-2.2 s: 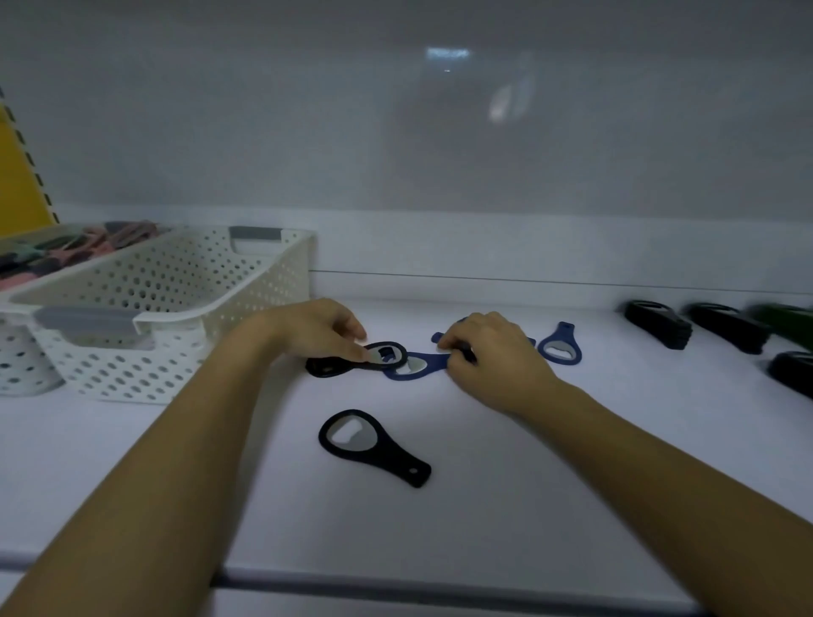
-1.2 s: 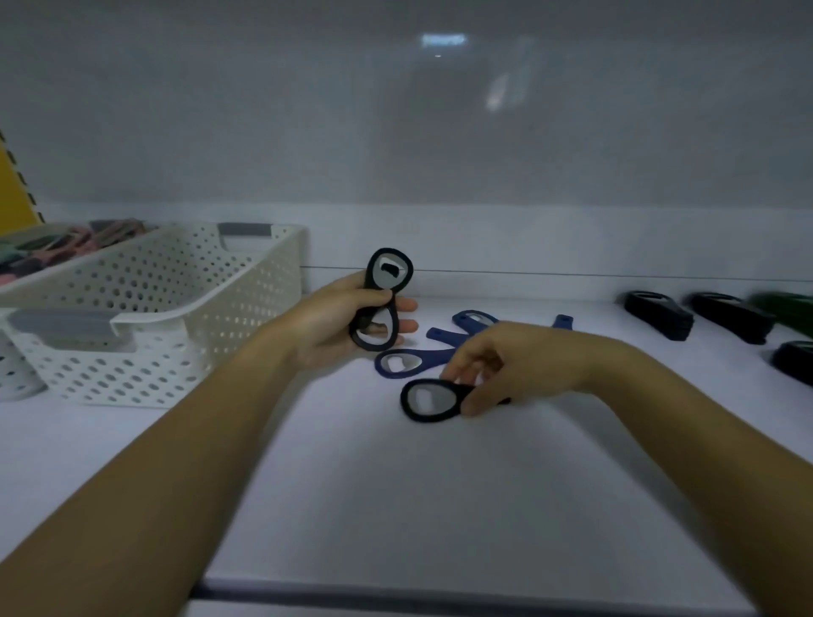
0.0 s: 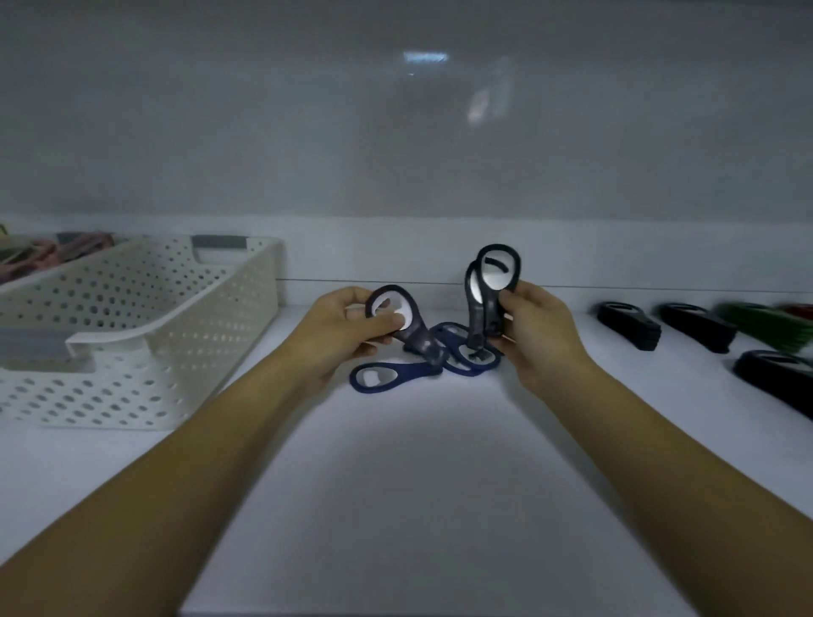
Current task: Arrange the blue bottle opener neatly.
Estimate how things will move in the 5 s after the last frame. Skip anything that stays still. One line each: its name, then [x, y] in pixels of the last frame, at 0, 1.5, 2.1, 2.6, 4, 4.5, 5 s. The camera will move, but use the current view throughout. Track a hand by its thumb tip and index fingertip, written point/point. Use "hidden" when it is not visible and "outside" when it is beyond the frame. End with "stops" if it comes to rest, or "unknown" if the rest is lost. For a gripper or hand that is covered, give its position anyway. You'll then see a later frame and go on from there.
black bottle opener: [494, 282] [395, 305] [405, 310] [565, 289] [634, 308] stops
black bottle opener: [404, 323] [395, 305] hidden hidden hidden hidden hidden
left hand: [402, 315]/[396, 304] [385, 295]/[398, 302] [373, 288]/[392, 306] [480, 269]/[483, 276] [589, 324]/[597, 309] [590, 324]/[602, 315] [589, 322]/[601, 315]
right hand: [496, 296]/[484, 282] [420, 334]/[419, 303] [421, 328]/[426, 323] [581, 306]/[588, 317] [636, 314]/[667, 325] [632, 312]/[647, 296] [640, 338]/[669, 310]

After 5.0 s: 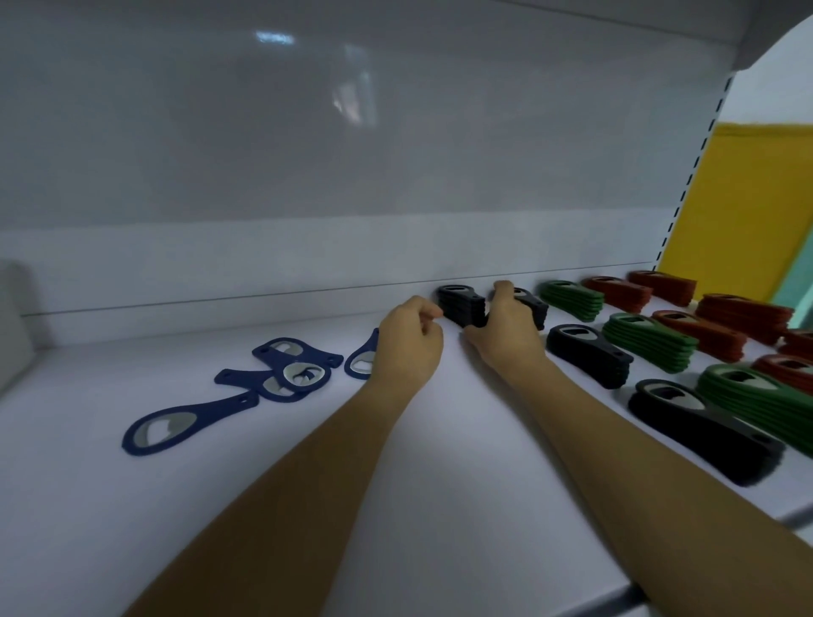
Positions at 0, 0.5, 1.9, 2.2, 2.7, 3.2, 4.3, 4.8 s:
blue bottle opener: [363, 356] [363, 356] [276, 296] [246, 296] [284, 308] [231, 303] [237, 307] [283, 316]
blue bottle opener: [295, 370] [295, 370] [295, 370] [305, 371] [294, 337] [235, 308] hidden hidden
blue bottle opener: [296, 351] [296, 351] [296, 351] [296, 351] [296, 351] [312, 352] [237, 305] hidden
blue bottle opener: [260, 383] [260, 383] [260, 383] [260, 383] [260, 383] [260, 383] [282, 370] [292, 349]
left hand: [421, 319]/[434, 309] [335, 292]/[345, 279] [258, 310]/[268, 317] [233, 312]/[256, 320] [289, 333]/[281, 354] [240, 305]/[243, 328] [229, 314]/[246, 322] [283, 344]/[313, 357]
right hand: [472, 326]/[494, 296] [359, 352]/[365, 319] [315, 320]/[350, 268] [316, 380]/[335, 373] [324, 303]/[333, 285] [353, 345]/[350, 339] [303, 350]/[302, 343] [314, 312]/[319, 300]

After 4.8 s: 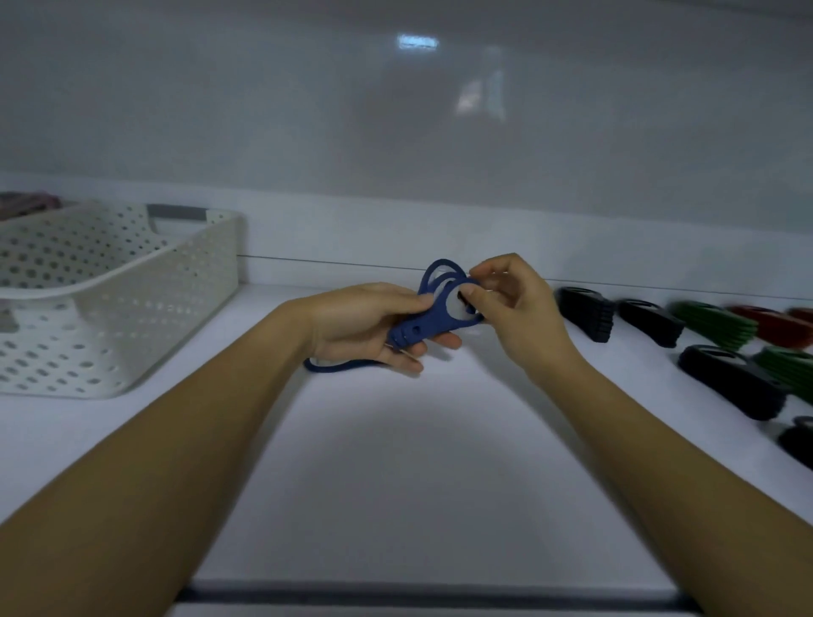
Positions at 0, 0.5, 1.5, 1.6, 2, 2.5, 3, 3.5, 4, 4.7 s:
blue bottle opener: [434, 284] [348, 257] [401, 292] [398, 289] [390, 281] [415, 281] [451, 293] [443, 310] [420, 296] [416, 315]
blue bottle opener: [441, 312] [363, 263] [417, 304] [416, 300] [404, 291] hidden hidden hidden hidden hidden
blue bottle opener: [338, 365] [348, 359] [450, 335] [448, 337] [453, 330] [443, 276] [458, 296] hidden hidden hidden
left hand: [434, 306]/[456, 322] [360, 264]/[374, 266] [422, 312]/[428, 308] [419, 308]/[425, 304] [414, 304]/[415, 291] [440, 297]/[445, 289] [459, 330]/[472, 286] [469, 341]/[476, 295] [451, 312]/[442, 242] [447, 288]/[452, 262]
right hand: [462, 284]/[472, 273] [388, 361]/[382, 351] [463, 330]/[455, 307] [441, 332]/[438, 328] [476, 341]/[474, 315] [461, 308]/[459, 293] [463, 287]/[473, 235] [458, 306]/[443, 245] [461, 309]/[454, 282] [453, 324]/[450, 306]

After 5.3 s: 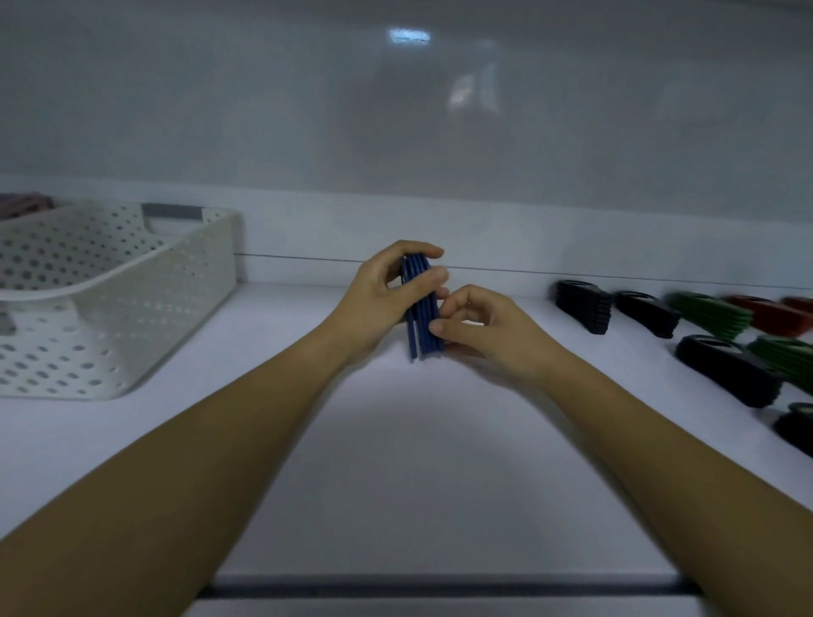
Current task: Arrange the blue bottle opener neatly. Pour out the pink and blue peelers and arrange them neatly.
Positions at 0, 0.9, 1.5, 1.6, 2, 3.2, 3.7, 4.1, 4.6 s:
blue bottle opener: [422, 305] [416, 280] [664, 340] [655, 352] [643, 362] hidden [626, 354] stops
white perforated peeler basket: [22, 204] [22, 204] [22, 204] [22, 204] [22, 204] [22, 204] [22, 204] [22, 204] outside
left hand: [444, 268]/[447, 250] [420, 224]/[424, 221] [584, 287]/[591, 306] [580, 309]/[575, 314] [601, 344]/[606, 318] [519, 264]/[512, 259] [42, 129]/[81, 113] outside outside
right hand: [431, 326]/[442, 320] [414, 306]/[446, 299] [678, 383]/[711, 383] [669, 387]/[703, 377] [651, 380]/[695, 355] [579, 346]/[576, 325] [103, 231]/[115, 217] outside outside

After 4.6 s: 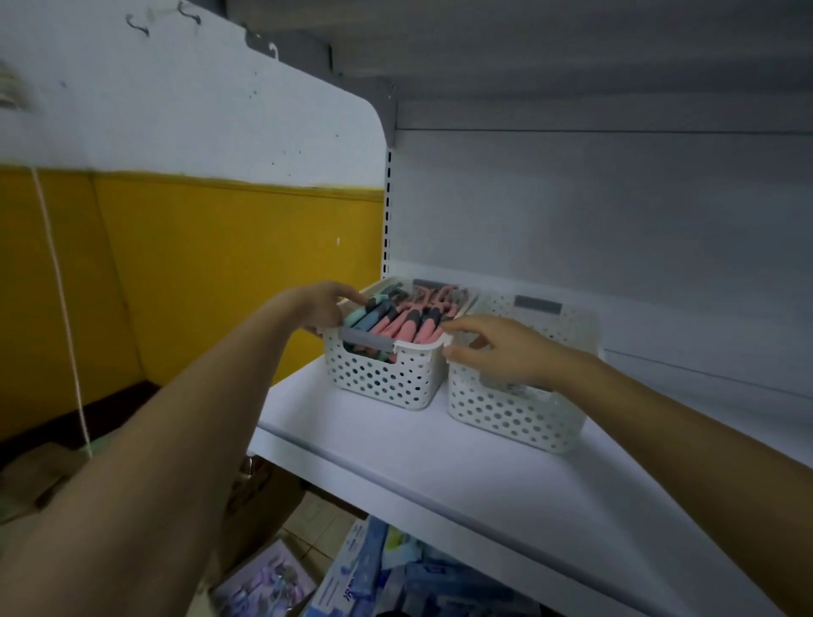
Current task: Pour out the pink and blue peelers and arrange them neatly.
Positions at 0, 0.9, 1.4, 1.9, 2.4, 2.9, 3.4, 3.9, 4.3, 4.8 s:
empty white perforated basket: [521, 379] [521, 379] [521, 379] [521, 379] [464, 365] [473, 367] [496, 368] [508, 374] [507, 370] [499, 370]
white perforated peeler basket: [398, 343] [364, 338] [550, 271] [527, 347] [503, 331] [520, 353] [548, 354] [559, 351] [559, 349] [547, 350]
pile of pink, blue and green peelers: [406, 314] [370, 304] [563, 232] [544, 319] [536, 310] [613, 401] [636, 409] [648, 409] [700, 417] [691, 422]
left hand: [335, 325]/[367, 304] [291, 308]/[306, 298] [458, 237]/[472, 234] [456, 312]/[460, 288] [470, 264]/[464, 246] [540, 298]/[532, 275] [552, 337]/[503, 265] [546, 345]/[535, 291] [543, 345]/[532, 295] [530, 334]/[517, 289]
right hand: [438, 347]/[434, 319] [377, 324]/[386, 284] [572, 244]/[598, 207] [543, 348]/[554, 323] [528, 362]/[534, 320] [531, 361]/[576, 335] [523, 359]/[517, 316] [524, 389]/[505, 373] [480, 380]/[461, 356] [520, 396]/[510, 383]

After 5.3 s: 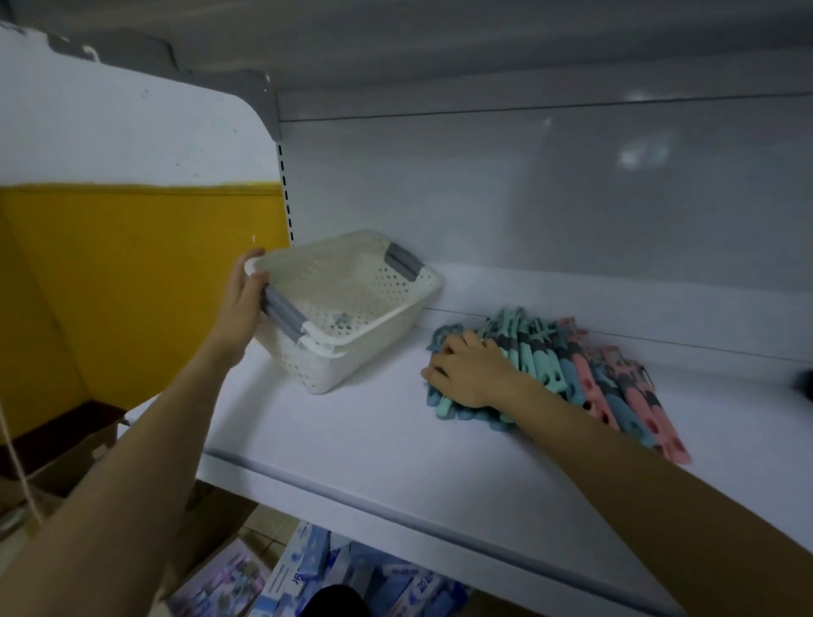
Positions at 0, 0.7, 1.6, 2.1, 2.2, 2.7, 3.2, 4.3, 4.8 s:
white perforated peeler basket: [346, 305] [328, 315] [335, 311] stops
pile of pink, blue and green peelers: [553, 378] [546, 382] [531, 378] [533, 383] [519, 381] [482, 374] [476, 370] [481, 376] [481, 376]
small bunch of pink peelers: hidden hidden hidden hidden hidden hidden [701, 399] [765, 405] [778, 422]
left hand: [263, 263]/[267, 248] [355, 322]/[326, 320] [515, 371]/[498, 334] [504, 350]/[495, 321] [543, 358]/[549, 325] [554, 392]/[522, 372] [643, 413]/[625, 399] [749, 451]/[758, 423] [561, 362]/[566, 345]
right hand: [425, 366]/[432, 364] [408, 379]/[405, 336] [535, 372]/[554, 341] [607, 368]/[635, 373] [583, 373]/[608, 371] [568, 386]/[569, 363] [702, 421]/[700, 397] [757, 432]/[761, 406] [632, 399]/[618, 373]

